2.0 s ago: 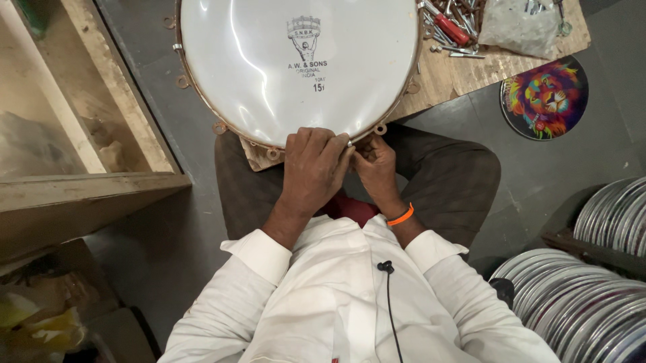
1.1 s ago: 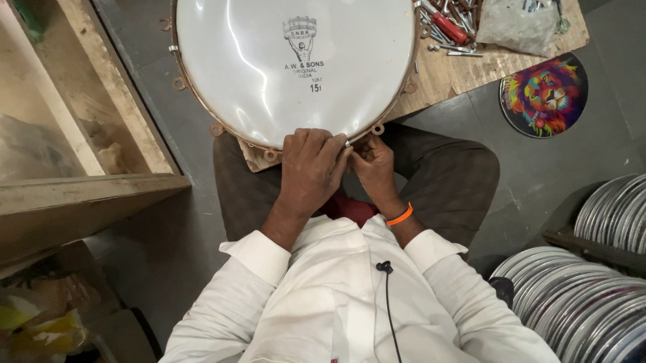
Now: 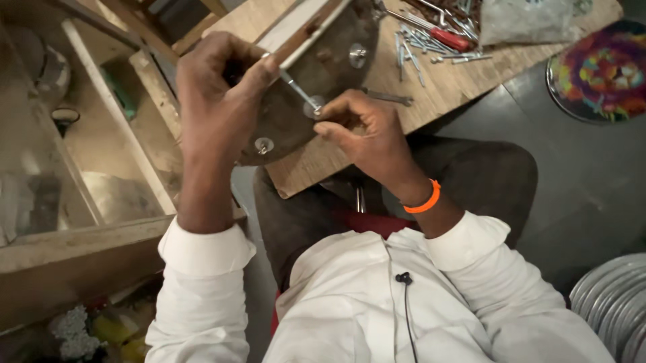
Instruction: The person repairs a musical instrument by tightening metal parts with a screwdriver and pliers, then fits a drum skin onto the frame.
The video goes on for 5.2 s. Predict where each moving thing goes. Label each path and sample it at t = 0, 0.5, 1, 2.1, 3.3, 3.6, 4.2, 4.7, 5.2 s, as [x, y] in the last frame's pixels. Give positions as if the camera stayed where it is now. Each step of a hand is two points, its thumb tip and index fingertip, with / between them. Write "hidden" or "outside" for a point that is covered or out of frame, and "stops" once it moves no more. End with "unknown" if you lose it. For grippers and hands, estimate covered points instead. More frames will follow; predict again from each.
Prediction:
snare drum with white head: [303, 66] [279, 69] [269, 69] [279, 90] stops
silver tension bolt: [296, 87] [309, 74] [324, 96] [370, 125] [366, 123] [361, 119] [369, 117] [358, 113] [361, 119]
left hand: [268, 61]/[258, 61] [289, 40]/[273, 45] [324, 102]/[309, 101] [350, 134]/[345, 130] [359, 138]/[350, 123] [358, 136]/[350, 123] [357, 132]/[348, 121] [355, 131]/[348, 118] [343, 126]/[347, 115]
right hand: [319, 127]/[322, 117] [326, 78]/[327, 69] [333, 115]/[337, 109] [360, 136]/[366, 122] [366, 134]/[369, 127] [364, 132]/[365, 123] stops

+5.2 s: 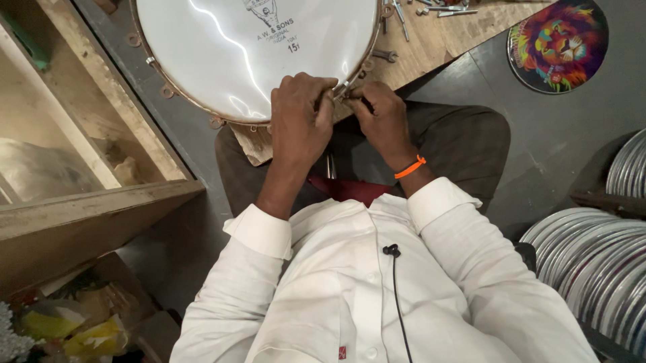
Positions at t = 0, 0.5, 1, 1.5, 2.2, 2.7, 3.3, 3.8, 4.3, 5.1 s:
snare drum with white head: [256, 44] [251, 49] [252, 53] [250, 53] [251, 55] [249, 60] [243, 45] [240, 45] [240, 52] [270, 69]
silver tension bolt: [346, 87] [358, 82] [347, 87] [347, 86] [348, 87] [350, 86] [333, 82] [323, 81] [330, 85] [309, 70]
left hand: [329, 94]/[334, 81] [331, 88]/[331, 82] [310, 86]/[311, 78] [342, 110]/[331, 91] [352, 89]/[333, 90] [352, 91]/[339, 91] [338, 86]/[322, 91] [332, 88]/[316, 89] [339, 92]/[321, 92] [283, 14]/[262, 43]
right hand: [349, 99]/[353, 94] [352, 100]/[355, 89] [343, 102]/[345, 93] [347, 105]/[350, 91] [351, 97]/[354, 95] [359, 100]/[359, 92] [352, 113]/[349, 105] [331, 99]/[330, 89] [330, 101]/[335, 93] [316, 118]/[338, 115]

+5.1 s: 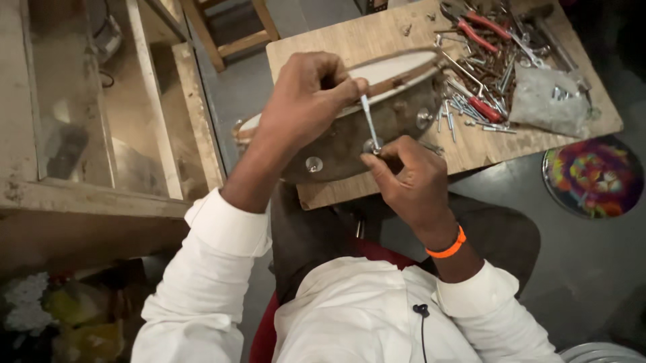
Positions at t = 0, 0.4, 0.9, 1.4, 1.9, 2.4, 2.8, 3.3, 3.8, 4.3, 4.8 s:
snare drum with white head: [341, 113] [333, 104] [333, 101] [342, 127] [353, 120] [337, 119] [344, 124] [364, 139] [362, 142] [352, 128] [348, 134]
silver tension bolt: [369, 120] [368, 119] [403, 177] hidden hidden hidden hidden hidden hidden hidden hidden
red-handled pliers: [474, 26] [474, 26] [474, 26] [474, 26] [474, 26] [474, 26] [474, 26] [467, 14] [461, 11] outside outside
left hand: [362, 80]/[341, 95] [365, 82]/[342, 94] [395, 179]/[384, 174] [394, 221]/[388, 217] [396, 216]/[391, 211] [380, 211]/[375, 206] [381, 215]/[376, 209] [381, 227]/[378, 221] [379, 226]/[374, 223] [378, 221]/[377, 214] [378, 221]/[379, 213]
right hand: [365, 156]/[383, 157] [369, 147]/[385, 151] [406, 196]/[407, 189] [419, 211]/[416, 203] [430, 210]/[425, 201] [458, 147]/[465, 136] [451, 105]/[454, 87] [480, 38]/[490, 3] [476, 27]/[486, 9] outside [410, 18]/outside

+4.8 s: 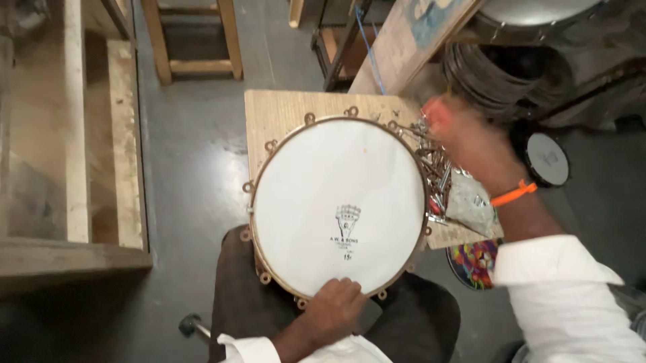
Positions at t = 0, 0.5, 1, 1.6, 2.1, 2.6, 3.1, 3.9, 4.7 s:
snare drum with white head: [339, 210] [344, 210] [347, 213] [340, 207] [359, 189] [377, 176] [375, 195] [358, 199] [356, 202]
silver tension bolt: hidden hidden hidden hidden hidden [361, 253] [397, 258] [387, 257] [392, 253]
red-handled pliers: [436, 111] [409, 39] [362, 126] [436, 95] [434, 261] [442, 230] stops
left hand: [357, 308]/[359, 300] [363, 314]/[360, 312] [364, 313]/[362, 309] [363, 303]/[364, 299] [387, 277]/[385, 276] [360, 248]/[354, 248] [400, 266]/[393, 265] [374, 258]/[377, 252] [387, 261]/[390, 250]
right hand: [428, 135]/[437, 103] [412, 79]/[409, 39] [389, 142]/[381, 123] [448, 128]/[451, 108] [423, 272]/[438, 264] [431, 225]/[446, 213] [392, 267]/[398, 258] [386, 258]/[388, 255] [386, 255]/[390, 253]

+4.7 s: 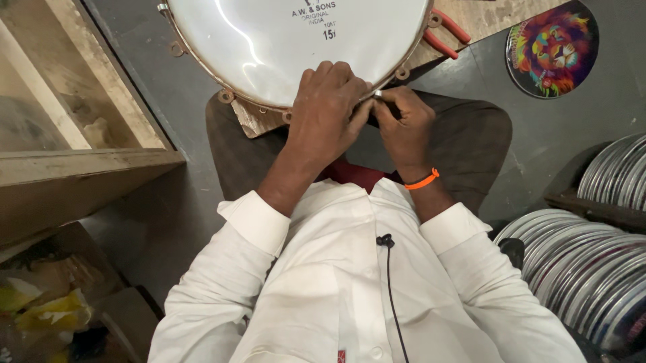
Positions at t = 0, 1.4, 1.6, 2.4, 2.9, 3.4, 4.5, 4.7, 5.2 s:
left hand: [368, 105]/[367, 89] [378, 95]/[366, 93] [380, 96]/[367, 93] [377, 99]/[362, 95] [362, 107]/[356, 95] [364, 97]/[362, 92] [381, 93]/[364, 91] [383, 96]/[363, 93] [376, 99]/[364, 94]

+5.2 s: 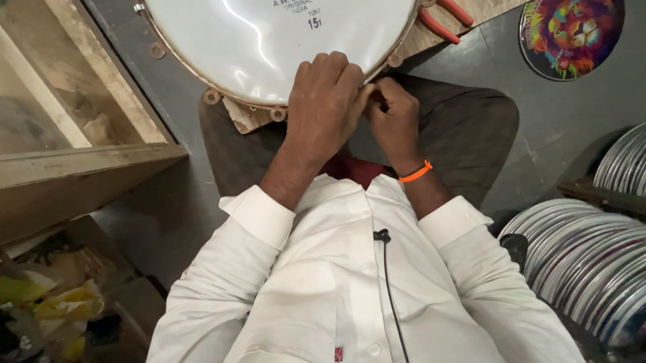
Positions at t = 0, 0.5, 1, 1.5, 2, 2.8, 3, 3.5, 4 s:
snare drum with white head: [280, 35] [278, 37] [281, 36] [276, 29] [287, 22] outside outside outside [240, 12]
silver tension bolt: [364, 84] [365, 82] [365, 83] [358, 82] [352, 58] outside outside outside [323, 10]
left hand: [368, 89]/[354, 84] [369, 90]/[354, 84] [370, 89]/[355, 85] [364, 86]/[353, 83] [353, 60]/[335, 53] outside outside outside [271, 41]/[241, 5]
right hand: [367, 91]/[371, 91] [366, 92]/[370, 91] [368, 91]/[369, 89] [358, 89]/[361, 84] [354, 88]/[363, 73] outside outside [301, 8]/outside [349, 47]/[353, 44]

